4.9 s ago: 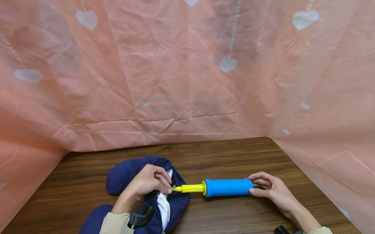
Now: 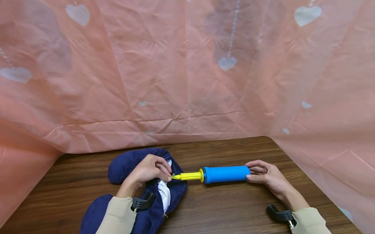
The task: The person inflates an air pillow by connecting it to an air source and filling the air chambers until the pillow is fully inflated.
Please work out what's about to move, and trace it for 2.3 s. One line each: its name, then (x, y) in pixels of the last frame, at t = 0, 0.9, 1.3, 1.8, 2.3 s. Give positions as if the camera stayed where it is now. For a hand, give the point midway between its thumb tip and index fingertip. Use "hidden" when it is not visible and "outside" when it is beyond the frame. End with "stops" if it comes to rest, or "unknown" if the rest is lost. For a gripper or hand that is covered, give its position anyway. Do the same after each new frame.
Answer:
blue and yellow hand pump: hidden (241, 174) (246, 174) (225, 175) (215, 176)

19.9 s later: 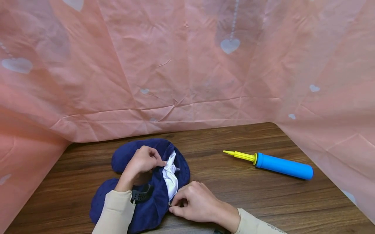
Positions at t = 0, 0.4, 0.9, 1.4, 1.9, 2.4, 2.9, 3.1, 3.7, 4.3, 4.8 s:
navy U-shaped inflatable neck pillow: (159, 181) (162, 180) (162, 180) (163, 182) (164, 184) (164, 178) (165, 177) (165, 178) (171, 178) stops
left hand: (167, 162) (178, 155) (176, 154) (179, 158) (179, 162) (177, 166) (178, 170) (178, 169) (185, 171) (185, 174) (185, 175)
right hand: (175, 210) (175, 210) (178, 210) (185, 206) (192, 195) (194, 190) (195, 181) (195, 179) (197, 181) (195, 162) (187, 143)

